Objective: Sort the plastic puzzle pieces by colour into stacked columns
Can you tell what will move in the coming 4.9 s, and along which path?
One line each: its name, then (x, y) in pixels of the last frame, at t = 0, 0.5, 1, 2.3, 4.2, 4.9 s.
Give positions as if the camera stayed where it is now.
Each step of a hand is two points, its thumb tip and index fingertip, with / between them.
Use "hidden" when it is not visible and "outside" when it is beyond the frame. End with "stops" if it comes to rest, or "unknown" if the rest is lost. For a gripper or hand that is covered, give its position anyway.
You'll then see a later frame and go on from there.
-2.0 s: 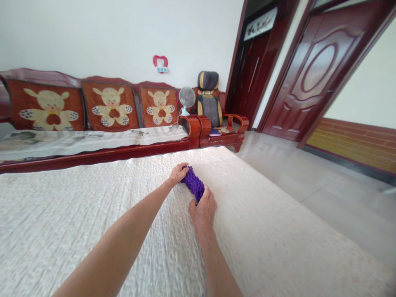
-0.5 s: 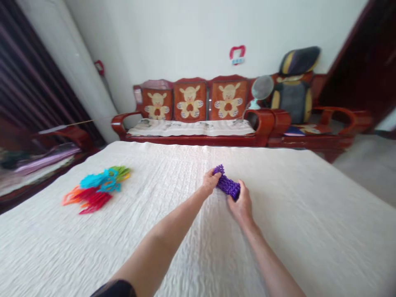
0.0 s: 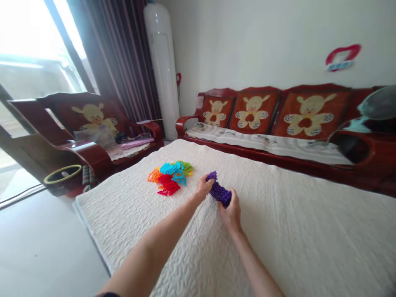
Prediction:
stack of purple puzzle pieces: (219, 191) (182, 177) (187, 180) (182, 183) (182, 183) hidden
pile of multicoloured puzzle pieces: (170, 176) (170, 176) (170, 176) (170, 176) (173, 178) (192, 189)
left hand: (214, 180)/(216, 177) (183, 165)/(186, 161) (188, 172)/(189, 175) (182, 202)/(187, 198) (168, 162)/(170, 167) (191, 170)/(195, 173)

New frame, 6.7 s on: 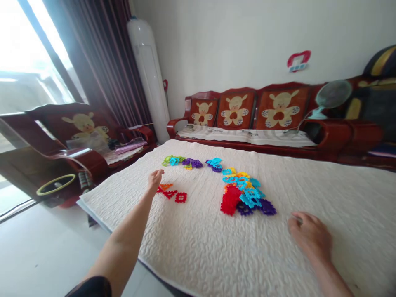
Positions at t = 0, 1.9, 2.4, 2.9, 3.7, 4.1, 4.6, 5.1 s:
pile of multicoloured puzzle pieces: (243, 194) (243, 194) (243, 194) (243, 194) (236, 193) (232, 192) (232, 192) (234, 196)
bunch of green, blue and purple puzzle pieces: (182, 163) (182, 163) (190, 165) (197, 168) (209, 177) (217, 184) hidden hidden
green window puzzle piece: hidden hidden hidden hidden (186, 177) (186, 176) (204, 180) (217, 174)

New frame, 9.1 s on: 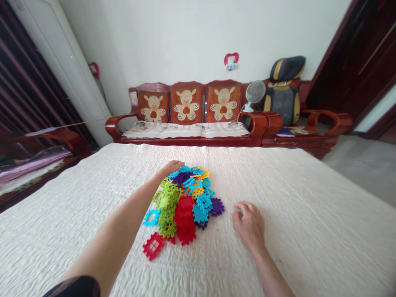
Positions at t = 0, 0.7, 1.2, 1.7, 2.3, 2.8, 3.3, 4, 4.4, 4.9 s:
pile of multicoloured puzzle pieces: hidden (183, 201) (185, 202) (187, 202) (188, 200) (190, 194) (190, 193) (188, 188) (189, 185) (189, 178)
right hand: (239, 211)/(235, 207) (239, 211)/(235, 207) (239, 212)/(235, 208) (238, 215)/(234, 208) (237, 215)/(233, 208) (237, 216)/(233, 208) (233, 216)/(231, 207) (205, 213)/(213, 194) (201, 207)/(208, 187) (202, 196)/(207, 178)

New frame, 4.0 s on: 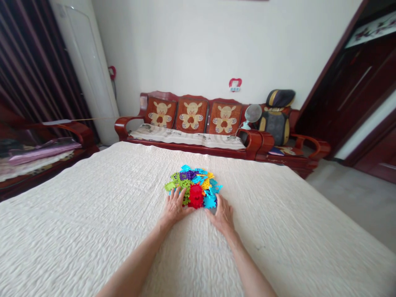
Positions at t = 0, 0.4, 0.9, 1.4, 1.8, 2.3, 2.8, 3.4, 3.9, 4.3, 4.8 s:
pile of multicoloured puzzle pieces: (194, 186) (195, 184) (195, 179) stops
solid purple square puzzle piece: hidden hidden hidden hidden hidden hidden (217, 182) (225, 182) (223, 183) (238, 176) (242, 176)
left hand: (192, 208)/(186, 189) (192, 204)/(186, 186) (194, 195)/(187, 179) (195, 193)/(190, 178) (210, 201)/(213, 201) (215, 190)/(218, 190) (211, 188)/(216, 188) stops
right hand: (208, 209)/(216, 193) (204, 204)/(211, 187) (205, 195)/(211, 181) (207, 190)/(213, 178) (224, 183)/(224, 180) (222, 184)/(220, 182) (218, 190)/(215, 182) (228, 184)/(230, 178) (226, 189)/(223, 182) (239, 182)/(237, 175) (239, 179)/(246, 174)

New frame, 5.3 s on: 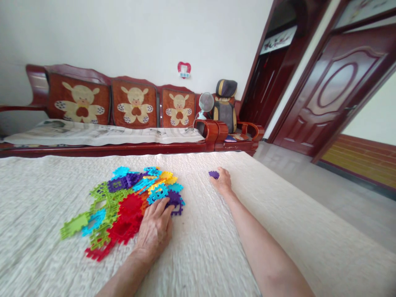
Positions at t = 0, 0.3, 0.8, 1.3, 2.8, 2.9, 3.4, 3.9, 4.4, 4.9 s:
solid purple square puzzle piece: (213, 174) (214, 174) (220, 168) stops
solid purple square puzzle piece: hidden hidden hidden (174, 199) (175, 197) (175, 195) (194, 184) (198, 195) (199, 192) (199, 192)
right hand: (212, 176)/(218, 168) (213, 177)/(219, 171) (219, 171)/(223, 168) (219, 171)/(223, 169) (179, 201)/(181, 197) (177, 201)/(179, 196) (195, 186)/(195, 184) (205, 204)/(199, 193) (201, 197)/(194, 188) (202, 198)/(195, 187)

